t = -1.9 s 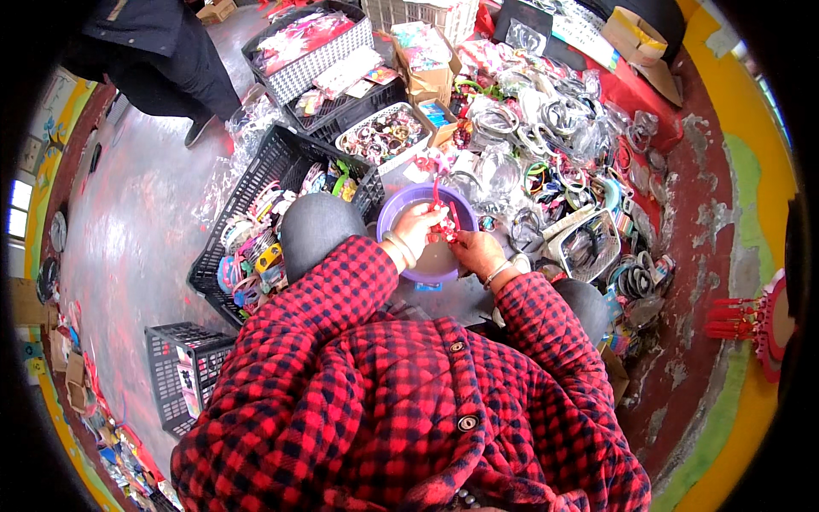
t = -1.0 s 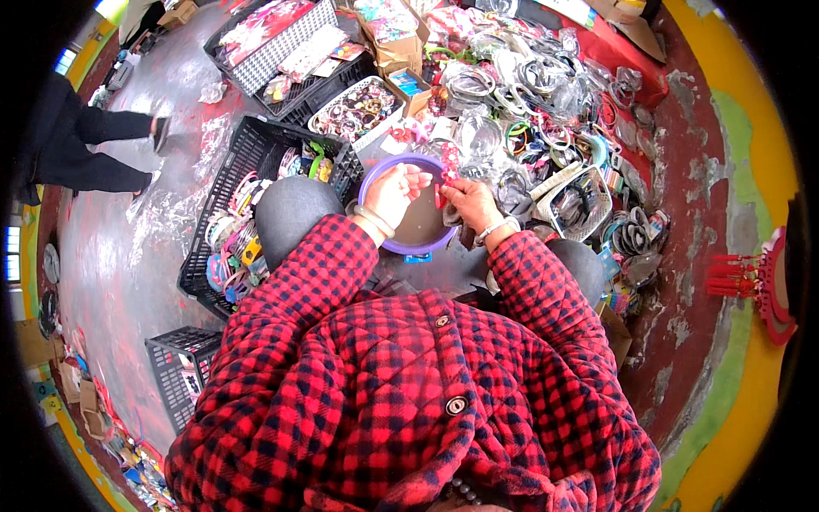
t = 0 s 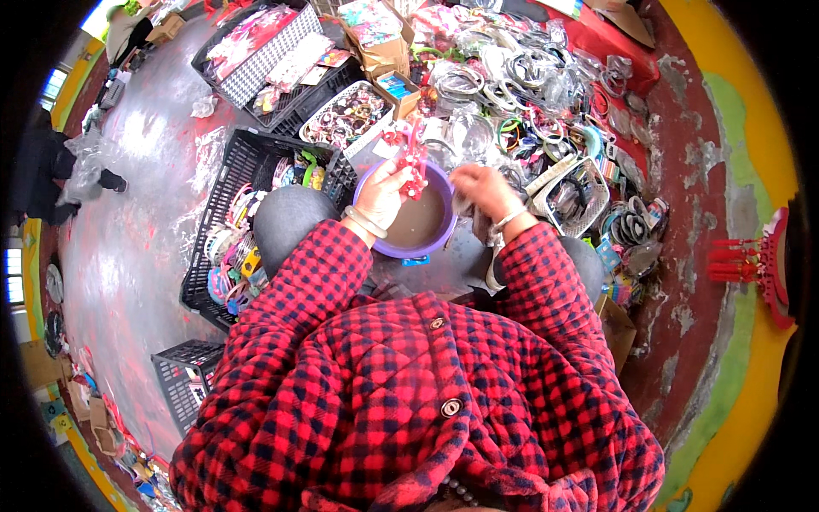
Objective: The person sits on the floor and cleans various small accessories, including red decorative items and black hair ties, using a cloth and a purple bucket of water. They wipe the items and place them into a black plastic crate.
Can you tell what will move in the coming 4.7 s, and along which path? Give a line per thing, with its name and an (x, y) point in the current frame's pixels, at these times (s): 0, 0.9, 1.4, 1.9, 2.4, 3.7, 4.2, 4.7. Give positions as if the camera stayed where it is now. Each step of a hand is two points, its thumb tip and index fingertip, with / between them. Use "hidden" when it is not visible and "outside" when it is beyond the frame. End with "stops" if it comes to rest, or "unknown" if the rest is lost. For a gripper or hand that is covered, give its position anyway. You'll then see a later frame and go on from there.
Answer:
red decorated headband: (412, 160) (432, 163) (437, 160) (436, 154) (436, 171) (402, 163) (393, 149) (398, 149)
gray wiping cloth: (481, 220) (452, 188) (500, 168) (445, 198) (466, 189) (458, 186) (422, 184) (421, 195)
left hand: (409, 171)/(416, 165) (431, 204)/(441, 195) (427, 194)/(435, 188) (427, 196)/(435, 188) (434, 212)/(441, 203) (398, 168)/(404, 166) (376, 146)/(386, 141) (396, 152)/(403, 142)
right hand: (454, 179)/(451, 177) (458, 163)/(457, 153) (522, 134)/(514, 132) (454, 170)/(449, 162) (474, 159)/(472, 153) (470, 159)/(469, 147) (434, 172)/(426, 145) (417, 187)/(419, 169)

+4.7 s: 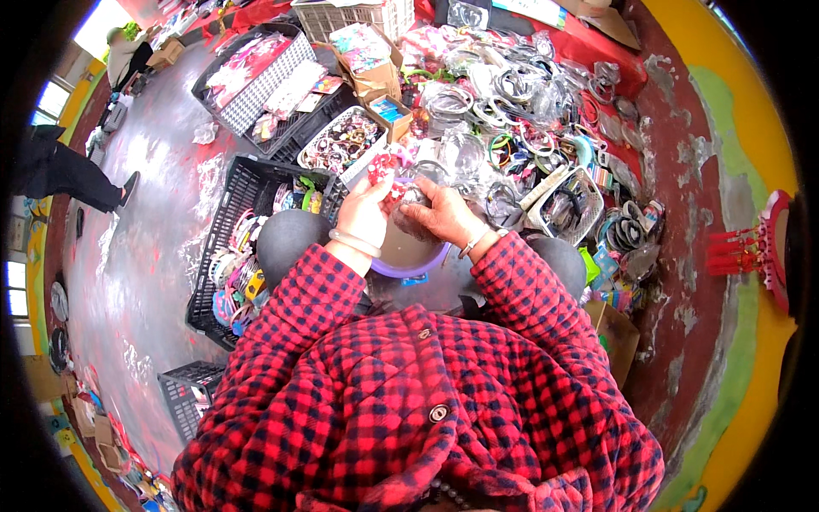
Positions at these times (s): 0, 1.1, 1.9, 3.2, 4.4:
red decorated headband: (388, 173) (347, 183) (195, 203) (286, 195) hidden
gray wiping cloth: (412, 215) (410, 227) (462, 218) (436, 225) (455, 228)
left hand: (386, 175)/(393, 166) (332, 169)/(348, 163) (193, 205)/(193, 189) (291, 198)/(294, 196) (251, 163)/(257, 166)
right hand: (407, 207)/(409, 191) (416, 236)/(407, 212) (476, 212)/(469, 189) (449, 222)/(439, 209) (474, 193)/(466, 213)

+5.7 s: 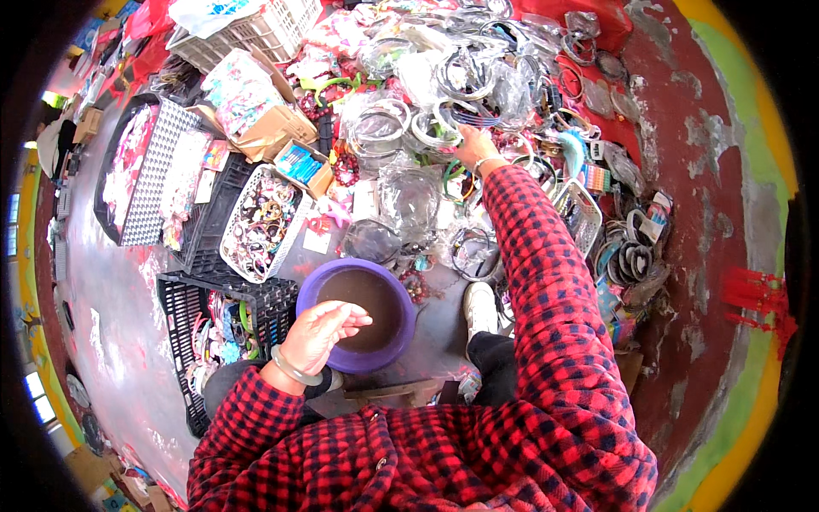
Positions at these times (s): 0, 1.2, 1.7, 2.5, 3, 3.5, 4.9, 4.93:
gray wiping cloth: hidden hidden hidden hidden hidden (408, 318) (347, 315) (330, 346)
black multi-strand headband: hidden hidden hidden (548, 180) (330, 313) (302, 305) (362, 322) (361, 325)
bundle of white and gray headbands: (438, 124) (474, 240) (455, 227) stops
left hand: (344, 307)/(360, 313) (345, 331)/(361, 335) (347, 328)/(364, 334) (353, 331)/(367, 332) (305, 333)/(322, 315) (316, 346)/(326, 332) (362, 339)/(375, 338) (362, 340)/(375, 339)
right hand: (454, 149)/(461, 128) (474, 270)/(473, 251) (512, 179)/(507, 164) (553, 202)/(557, 197) (368, 356)/(371, 335) (437, 282)/(422, 262) (365, 349)/(363, 317) (353, 361)/(347, 329)

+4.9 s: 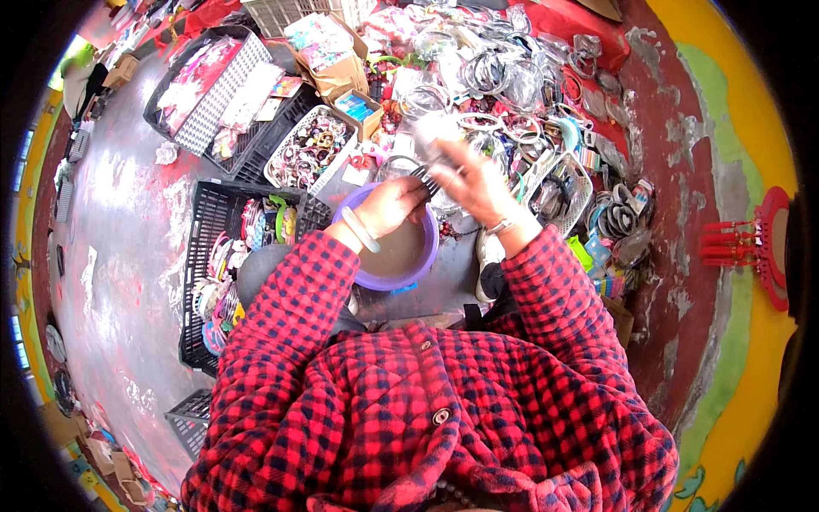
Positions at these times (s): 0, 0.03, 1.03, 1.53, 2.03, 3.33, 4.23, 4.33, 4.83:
gray wiping cloth: (435, 138) (413, 167) (448, 207) (496, 185) (443, 159) (389, 192) (412, 197) (417, 186) (416, 170)
black multi-strand headband: (424, 180) (424, 181) (421, 210) (407, 169) (418, 137) (369, 168) (370, 161) (378, 156) (379, 156)
left hand: (422, 195)/(430, 198) (421, 196)/(430, 199) (417, 210)/(417, 225) (347, 184)/(363, 195) (400, 163)/(414, 162) (352, 133)/(369, 146) (345, 133)/(358, 141) (364, 141)/(380, 143) (368, 146)/(379, 143)
right hand: (442, 166)/(444, 143) (429, 179)/(429, 155) (441, 182)/(448, 189) (503, 141)/(494, 158) (472, 125)/(439, 118) (389, 196)/(392, 193) (411, 175)/(401, 163) (414, 159)/(405, 150) (435, 146)/(424, 136)

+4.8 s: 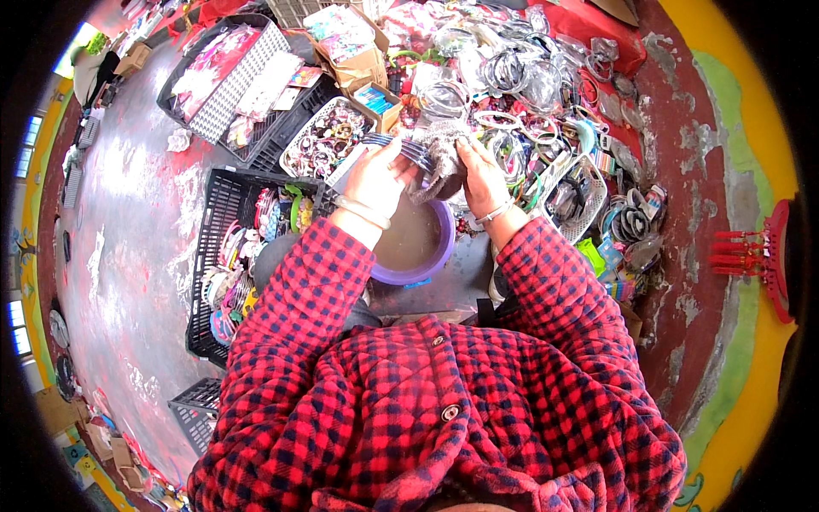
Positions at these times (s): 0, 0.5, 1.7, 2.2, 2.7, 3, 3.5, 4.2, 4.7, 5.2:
gray wiping cloth: (440, 164) (485, 134) (475, 130) (443, 174) (445, 167) (457, 137) (456, 150) (443, 164) (418, 171) (418, 191)
black multi-strand headband: (403, 148) (392, 147) (399, 149) (406, 147) (409, 151) (406, 149) (419, 147) (391, 162) (386, 156) (385, 153)
left hand: (393, 138)/(404, 135) (382, 129)/(390, 131) (362, 130)/(382, 126) (379, 131)/(400, 129) (377, 133)/(394, 128) (368, 127)/(387, 120) (400, 137)/(415, 135) (361, 126)/(380, 125) (367, 131)/(382, 131) (352, 121)/(367, 122)
right hand: (461, 140)/(449, 130) (529, 116)/(515, 104) (503, 118)/(487, 109) (442, 155)/(438, 141) (482, 130)/(464, 129) (480, 136)/(461, 124) (440, 155)/(436, 146) (452, 142)/(441, 146) (407, 186)/(397, 155) (412, 212)/(408, 194)

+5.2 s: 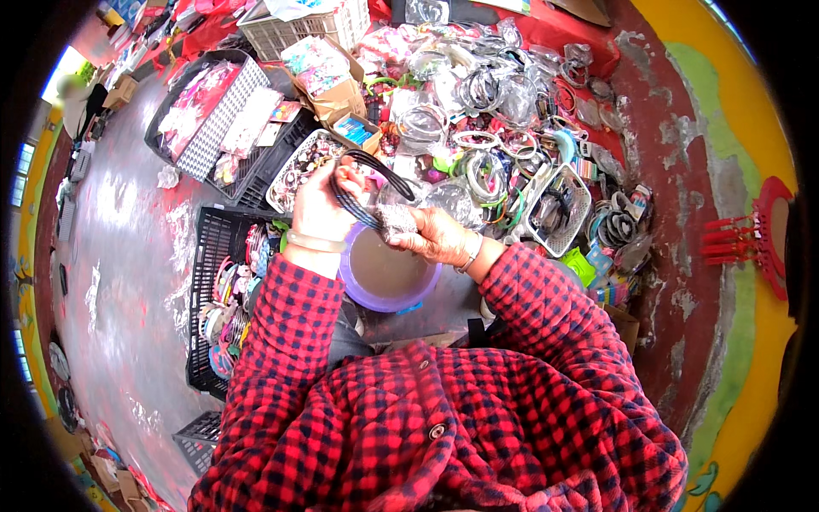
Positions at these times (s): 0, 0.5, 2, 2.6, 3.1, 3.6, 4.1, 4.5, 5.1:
gray wiping cloth: (397, 223) (405, 219) (408, 187) (465, 195) (437, 220) (405, 193) (469, 153) (436, 214) (458, 228)
black multi-strand headband: (362, 188) (371, 190) (417, 163) (422, 168) (417, 166) (428, 182) (440, 199) (424, 162) (451, 203)
left hand: (329, 159)/(343, 159) (332, 161)/(349, 166) (418, 220)/(431, 200) (405, 220)/(422, 204) (425, 214)/(429, 192) (418, 215)/(427, 212) (422, 239)/(431, 235) (414, 204)/(410, 210) (435, 244)/(428, 240)
right hand: (392, 244)/(388, 225) (400, 236)/(399, 221) (426, 193)/(419, 176) (473, 149)/(454, 154) (427, 183)/(426, 162) (422, 204)/(416, 185) (471, 149)/(464, 142) (456, 165)/(431, 164) (478, 167)/(465, 165)

